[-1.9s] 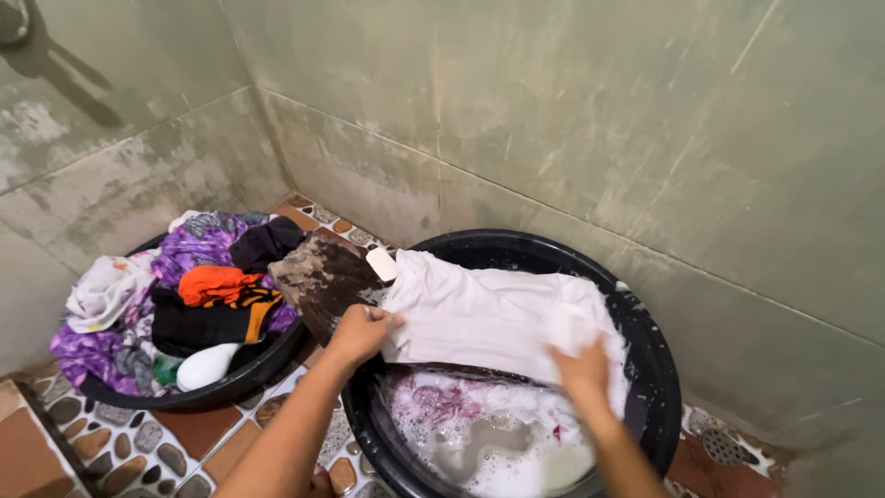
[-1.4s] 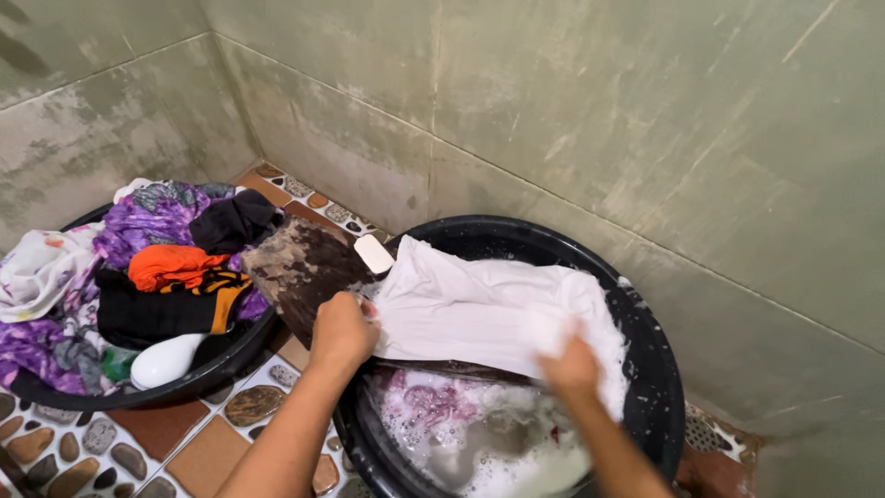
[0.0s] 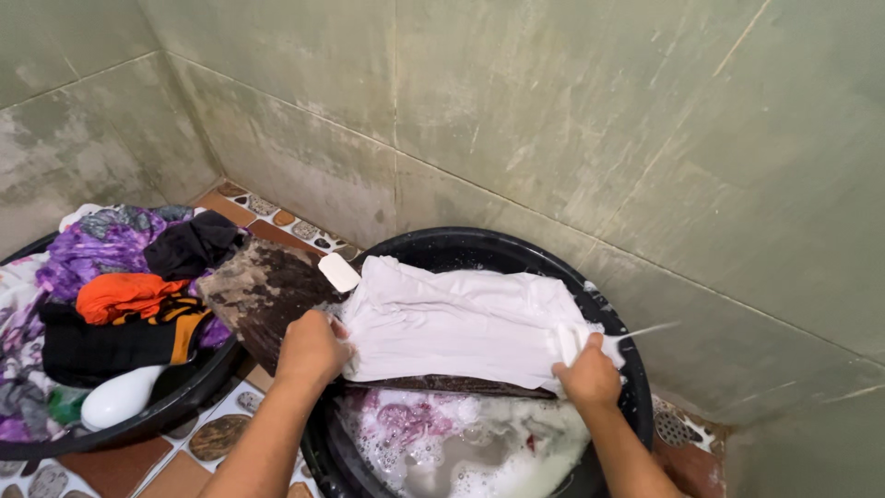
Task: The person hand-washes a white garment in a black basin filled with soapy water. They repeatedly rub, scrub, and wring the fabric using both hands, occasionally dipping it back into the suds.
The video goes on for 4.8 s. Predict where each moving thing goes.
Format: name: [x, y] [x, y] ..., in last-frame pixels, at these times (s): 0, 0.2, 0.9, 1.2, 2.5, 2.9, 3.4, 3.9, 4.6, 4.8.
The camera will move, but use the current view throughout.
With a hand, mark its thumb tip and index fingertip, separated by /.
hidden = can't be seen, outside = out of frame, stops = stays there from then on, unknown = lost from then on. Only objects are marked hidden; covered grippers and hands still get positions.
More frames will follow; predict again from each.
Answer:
white garment: [456, 326] [446, 324] [448, 322] [459, 318] [498, 314] [491, 332] [481, 360] [513, 352] [431, 389] [421, 378]
white scrub brush: [578, 344] [463, 313] [455, 301] [487, 325] [530, 344] [514, 448] [545, 339] [437, 377] [527, 262] [537, 256]
left hand: [349, 351]/[338, 338] [350, 348]/[340, 336] [348, 346]/[341, 335] [352, 343]/[341, 333] [548, 335]/[543, 342] [459, 341]/[449, 354] [477, 381]/[461, 335] [508, 469]/[517, 414] [337, 425]/[349, 386] [324, 351]/[331, 323]
right hand: [557, 369]/[596, 340] [448, 340]/[488, 303] [431, 330]/[472, 295] [472, 347]/[514, 307] [536, 422]/[528, 377] [550, 485]/[524, 451] [560, 366]/[558, 342] [452, 401]/[441, 364] [531, 272]/[517, 269] [542, 265]/[524, 263]

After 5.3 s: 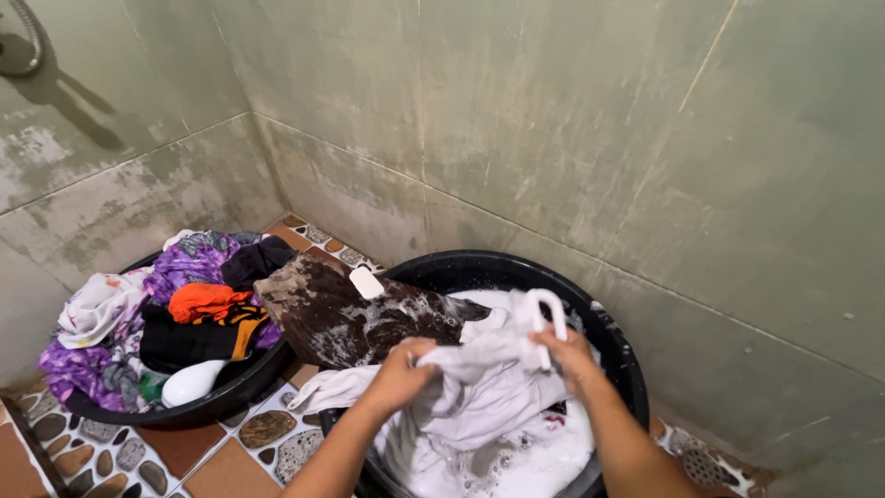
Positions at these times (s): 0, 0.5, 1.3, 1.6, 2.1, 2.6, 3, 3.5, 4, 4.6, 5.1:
white garment: [477, 387] [466, 406] [456, 392] [439, 393] [448, 389] [449, 388] [458, 392] [483, 377] [474, 385] [444, 380] [472, 358]
white scrub brush: [542, 328] [526, 379] [558, 328] [503, 322] [544, 346] [535, 341] [432, 344] [404, 345] [557, 325] [555, 345] [549, 376]
left hand: [434, 366]/[440, 357] [408, 426]/[417, 412] [387, 351]/[386, 339] [390, 362]/[384, 352] [380, 365]/[381, 353] [380, 363]/[379, 354] [379, 360]/[381, 353] [384, 361]/[383, 354] [385, 357]/[384, 349] [500, 413]/[489, 379] [457, 283]/[472, 295]
right hand: [532, 336]/[536, 334] [520, 391]/[524, 389] [553, 340]/[560, 340] [488, 341]/[521, 316] [536, 371]/[562, 339] [533, 363]/[553, 336] [444, 367]/[464, 333] [427, 366]/[448, 330] [560, 353]/[581, 323] [571, 376]/[571, 328] [575, 408]/[557, 359]

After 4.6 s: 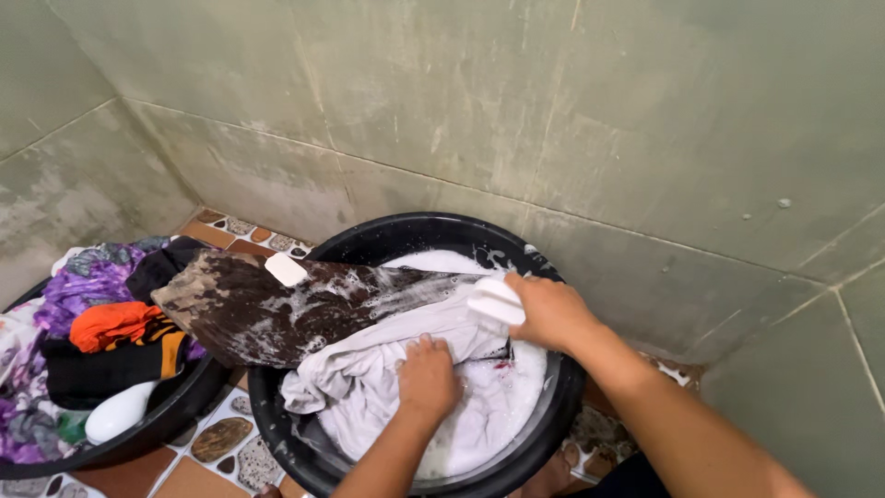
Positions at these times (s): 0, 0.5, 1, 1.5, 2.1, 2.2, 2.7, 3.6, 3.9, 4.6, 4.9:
white garment: [394, 360] [417, 333] [381, 325] [395, 343] [386, 320] [384, 323] [375, 310] [435, 334] [443, 389] [415, 366] [419, 372]
white scrub brush: [495, 304] [494, 336] [474, 330] [485, 300] [477, 297] [453, 317] [469, 273] [484, 257] [493, 277] [477, 268] [363, 325]
left hand: [455, 380]/[440, 349] [387, 259]/[406, 268] [410, 362]/[404, 363] [422, 299]/[425, 297] [427, 360]/[424, 345] [424, 364]/[423, 354] [335, 334]/[343, 330] [415, 366]/[414, 342] [418, 413]/[420, 426] [360, 345]/[357, 322] [349, 338]/[339, 334]
right hand: [514, 332]/[509, 283] [522, 363]/[500, 317] [497, 356]/[487, 318] [478, 305]/[484, 304] [464, 306]/[475, 302] [445, 326]/[463, 311] [460, 283]/[479, 276] [473, 261]/[483, 257] [489, 279]/[488, 277] [468, 295]/[495, 267] [377, 351]/[387, 317]

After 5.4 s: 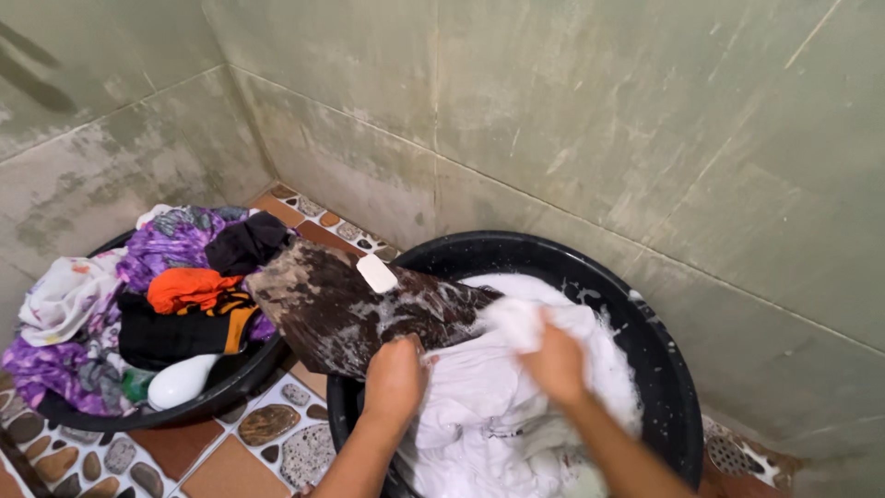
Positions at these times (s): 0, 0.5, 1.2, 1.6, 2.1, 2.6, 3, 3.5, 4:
white garment: [484, 401] [502, 393] [509, 388] [496, 385] [500, 388] [494, 382] [501, 387] [517, 385] [500, 390]
white scrub brush: [513, 325] [563, 309] [449, 322] [555, 291] [575, 296] [566, 302] [472, 325] [445, 335] [482, 324]
right hand: [516, 352]/[541, 307] [550, 335]/[567, 303] [457, 360]/[475, 315] [525, 332]/[555, 299] [558, 319]/[592, 291] [547, 328]/[584, 301] [476, 358]/[505, 311] [455, 376]/[477, 330] [486, 364]/[517, 314]

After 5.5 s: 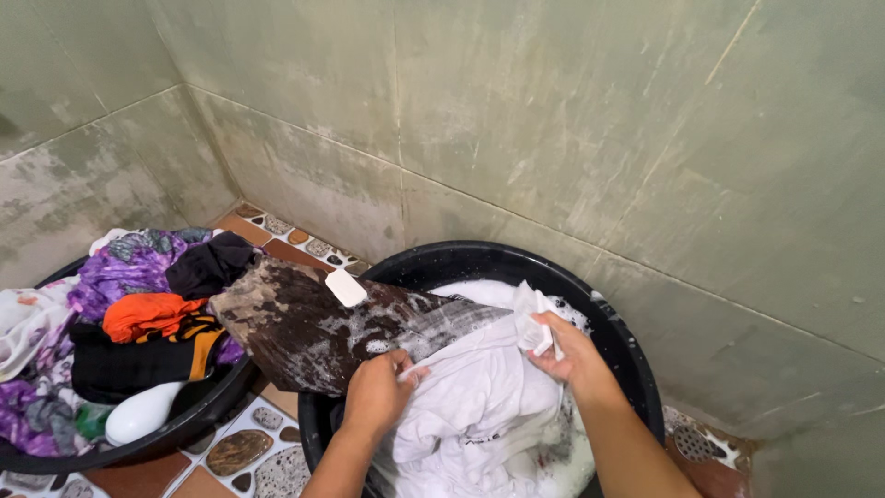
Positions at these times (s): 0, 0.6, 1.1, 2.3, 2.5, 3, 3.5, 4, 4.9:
white garment: [477, 394] [454, 389] [466, 388] [476, 393] [495, 368] [505, 344] [512, 347] [508, 323] [484, 370]
white scrub brush: [534, 324] [446, 316] [505, 310] [620, 412] stops
left hand: [426, 371]/[404, 378] [408, 362]/[396, 362] [408, 365]/[395, 359] [505, 338]/[496, 337] [507, 251]/[506, 249] [533, 368]/[520, 345] [490, 302]/[496, 301] [439, 254]/[449, 256] [440, 362]/[411, 316]
right hand: [535, 316]/[533, 317] [447, 340]/[477, 290] [498, 335]/[532, 301] [493, 463]/[494, 424] [490, 402]/[481, 405] [566, 271]/[555, 279] [545, 279]/[538, 291] [603, 306]/[607, 290] [553, 317]/[555, 305]

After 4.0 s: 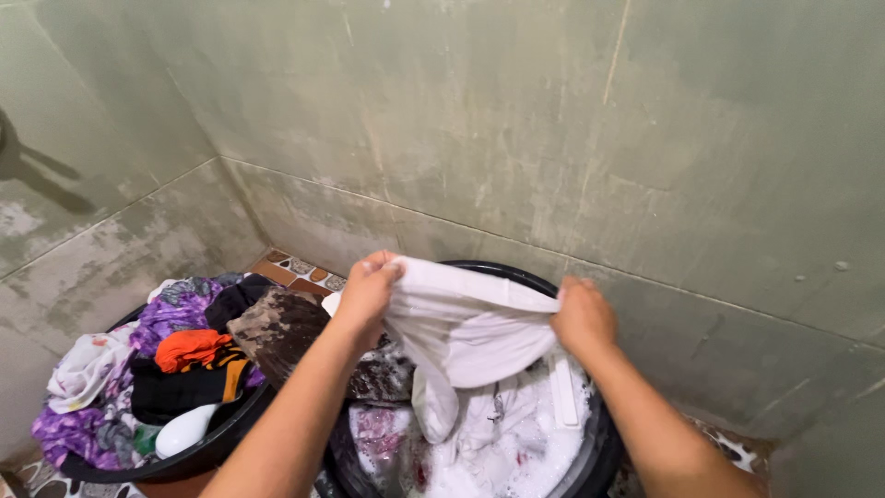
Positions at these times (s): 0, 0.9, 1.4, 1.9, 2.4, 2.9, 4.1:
white garment: [470, 325] [465, 375] [453, 377] [443, 369] [473, 355] [463, 368] [485, 357]
left hand: [402, 268]/[411, 269] [422, 367]/[399, 329] [431, 382]/[424, 365] [392, 316]/[384, 313] [421, 321]/[431, 310] [364, 300]/[379, 298] [436, 358]/[443, 338]
right hand: [562, 308]/[564, 293] [527, 325]/[531, 314] [460, 389]/[470, 359] [452, 325]/[441, 315] [547, 292]/[532, 283] [503, 377]/[499, 360] [534, 311]/[511, 298]

